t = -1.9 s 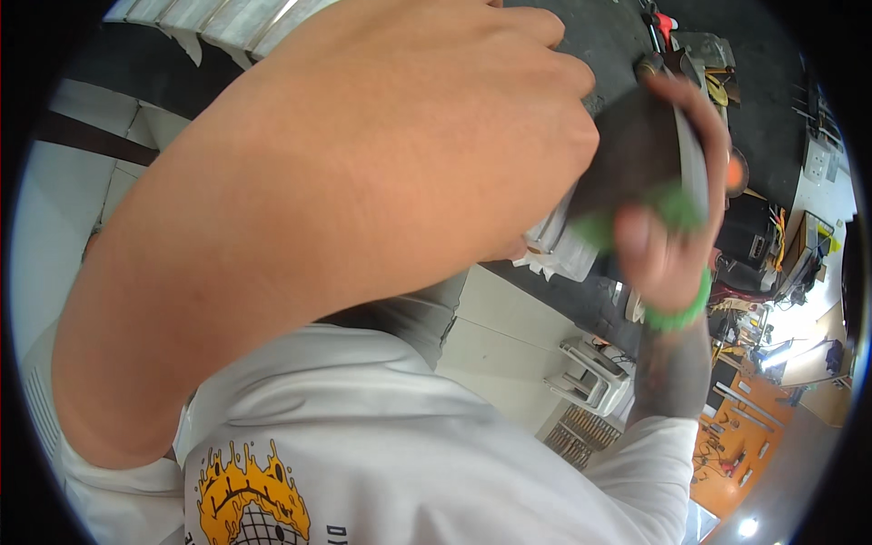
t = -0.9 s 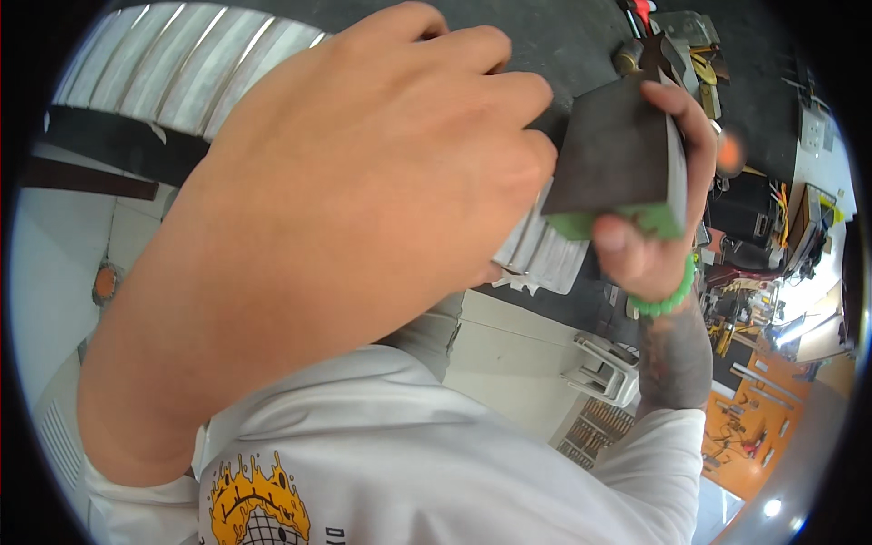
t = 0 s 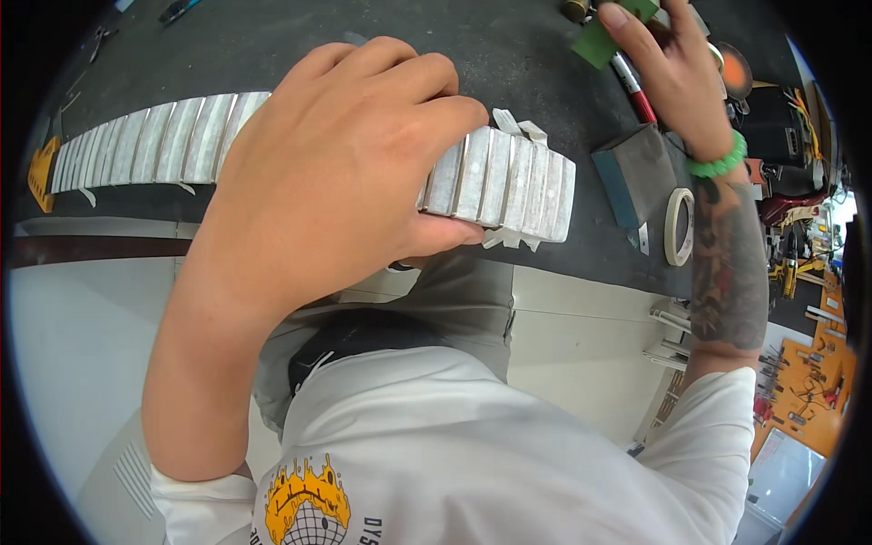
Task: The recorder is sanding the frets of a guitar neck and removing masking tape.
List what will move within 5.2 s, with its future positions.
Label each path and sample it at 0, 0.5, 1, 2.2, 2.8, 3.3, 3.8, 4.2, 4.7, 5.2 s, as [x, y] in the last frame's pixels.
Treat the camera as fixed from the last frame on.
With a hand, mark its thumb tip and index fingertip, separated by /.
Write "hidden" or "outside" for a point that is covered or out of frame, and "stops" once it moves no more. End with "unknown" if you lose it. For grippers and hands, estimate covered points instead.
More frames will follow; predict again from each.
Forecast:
green-ended sanding block: [610, 27] [683, 95] hidden hidden hidden hidden hidden hidden hidden hidden
blue-ended sanding block: [635, 177] [635, 177] [689, 166] [533, 251] [551, 223] [547, 217] [546, 144] [541, 165] [550, 218] [545, 179]
left hand: [433, 216]/[457, 125] [436, 215]/[458, 120] [441, 210]/[464, 118] [467, 207]/[447, 116] [470, 200]/[454, 103] [477, 223]/[456, 113] [462, 213]/[433, 127] [465, 200]/[425, 134] [452, 225]/[425, 141] [465, 205]/[432, 119]
right hand: [600, 11]/outside [612, 212]/[648, 113] [633, 226]/[679, 63] [505, 246]/[571, 104] [516, 231]/[568, 77] [503, 235]/[540, 108] [529, 207]/[565, 17] [515, 220]/[561, 30] [515, 215]/[583, 43] [520, 224]/[596, 47]

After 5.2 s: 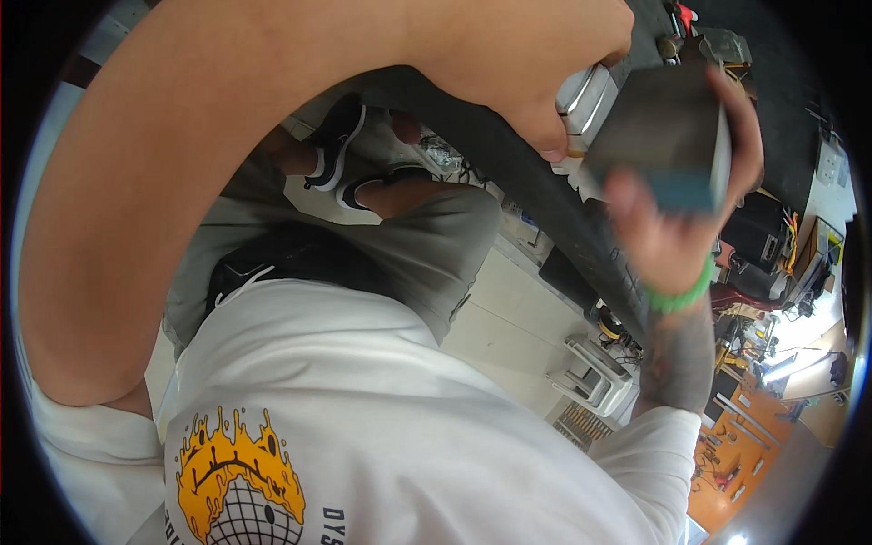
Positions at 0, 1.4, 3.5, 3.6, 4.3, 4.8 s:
blue-ended sanding block: [659, 140] [633, 194] [642, 205] [661, 131] [660, 82] [714, 102]
left hand: [557, 128]/[560, 44] [550, 153]/[588, 59] [552, 121]/[579, 51] [555, 121]/[586, 53] [492, 130]/[573, 60] [487, 138]/[573, 61]
right hand: [597, 172]/[729, 83] [574, 147]/[715, 53] [522, 292]/[699, 129] [584, 191]/[697, 63] [606, 132]/[672, 35] [691, 95]/[740, 63]

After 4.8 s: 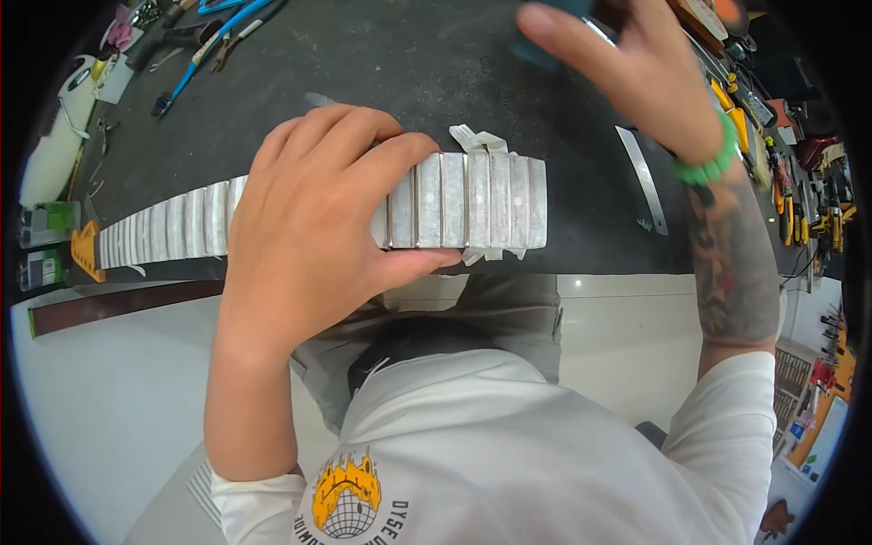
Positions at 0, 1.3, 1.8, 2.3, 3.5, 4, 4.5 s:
blue-ended sanding block: [565, 27] [656, 175] stops
strip of masking tape: [500, 200] [500, 200] [500, 200] [563, 210] [575, 126] [580, 84] [594, 185]
left hand: [422, 248]/[421, 149] [464, 136]/[457, 110] [453, 242]/[456, 141] [491, 239]/[495, 145] [529, 154]/[536, 83] [558, 136]/[554, 109] [525, 113]/[561, 103]
right hand: [531, 59]/outside [484, 280]/[473, 257] [499, 280]/[495, 258] [549, 255]/[517, 275] [643, 87]/[611, 83] [642, 45]/[612, 41] [662, 262]/[609, 276]

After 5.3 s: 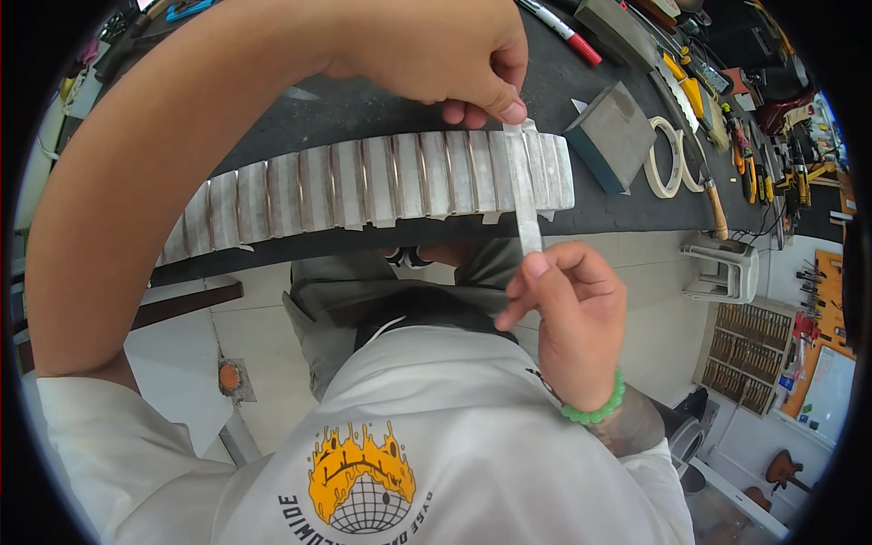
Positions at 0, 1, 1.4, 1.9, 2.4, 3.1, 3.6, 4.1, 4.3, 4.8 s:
strip of masking tape: [523, 188] [520, 176] [519, 175] [522, 176] [521, 177] [518, 176] [521, 178] [523, 169] [521, 168] [535, 169]
left hand: [537, 119]/[480, 122] [530, 113]/[486, 117] [537, 118]/[492, 123] [530, 112]/[485, 118] [531, 117]/[487, 121] [525, 114]/[484, 121] [523, 119]/[482, 120] [516, 128]/[479, 109] [508, 128]/[478, 100] [506, 196]/[516, 132]
right hand: [527, 255]/[517, 261] [527, 239]/[521, 255] [526, 240]/[523, 255] [530, 239]/[529, 258] [527, 236]/[523, 263] [522, 232]/[524, 263] [525, 231]/[525, 259] [509, 211]/[505, 234] [508, 203]/[505, 230] [505, 206]/[510, 251]

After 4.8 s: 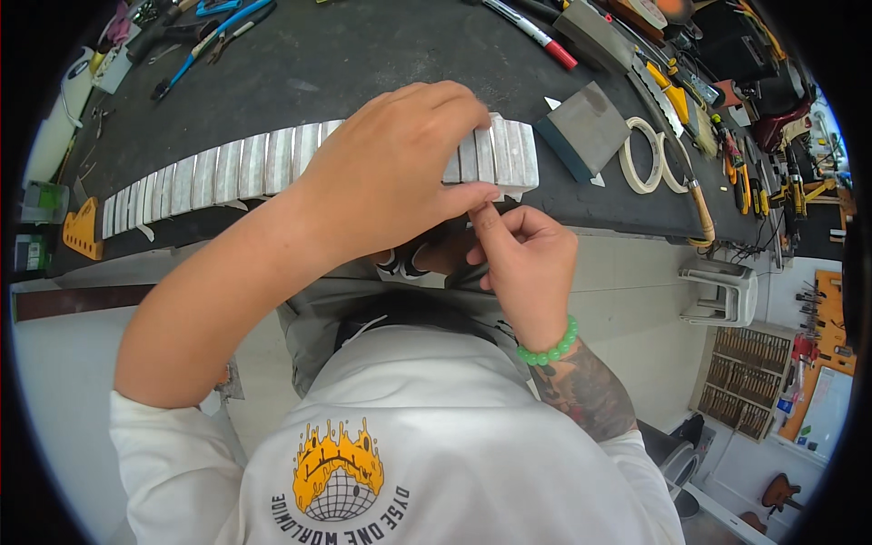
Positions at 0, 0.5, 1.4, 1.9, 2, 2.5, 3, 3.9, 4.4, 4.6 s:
green-ended sanding block: [595, 37] [595, 37] [645, 96] [542, 133] [538, 140] [521, 95] [512, 93] [509, 127] [499, 116] [507, 122]
left hand: [476, 182]/[483, 121] [458, 187]/[477, 129] [465, 195]/[474, 121] [468, 189]/[460, 122] [470, 187]/[454, 126] [436, 179]/[430, 151] [434, 200]/[425, 178] [420, 200]/[415, 182] [423, 194]/[409, 186] [417, 199]/[402, 187]
right hand: [477, 193]/[484, 240] [629, 124]/[627, 135] [617, 144]/[643, 28] [542, 217]/[558, 68] [535, 240]/[540, 94] [521, 171]/[505, 31] [516, 170]/[484, 31] [509, 191]/[458, 53] [513, 194]/[454, 62] [505, 185]/[447, 57]

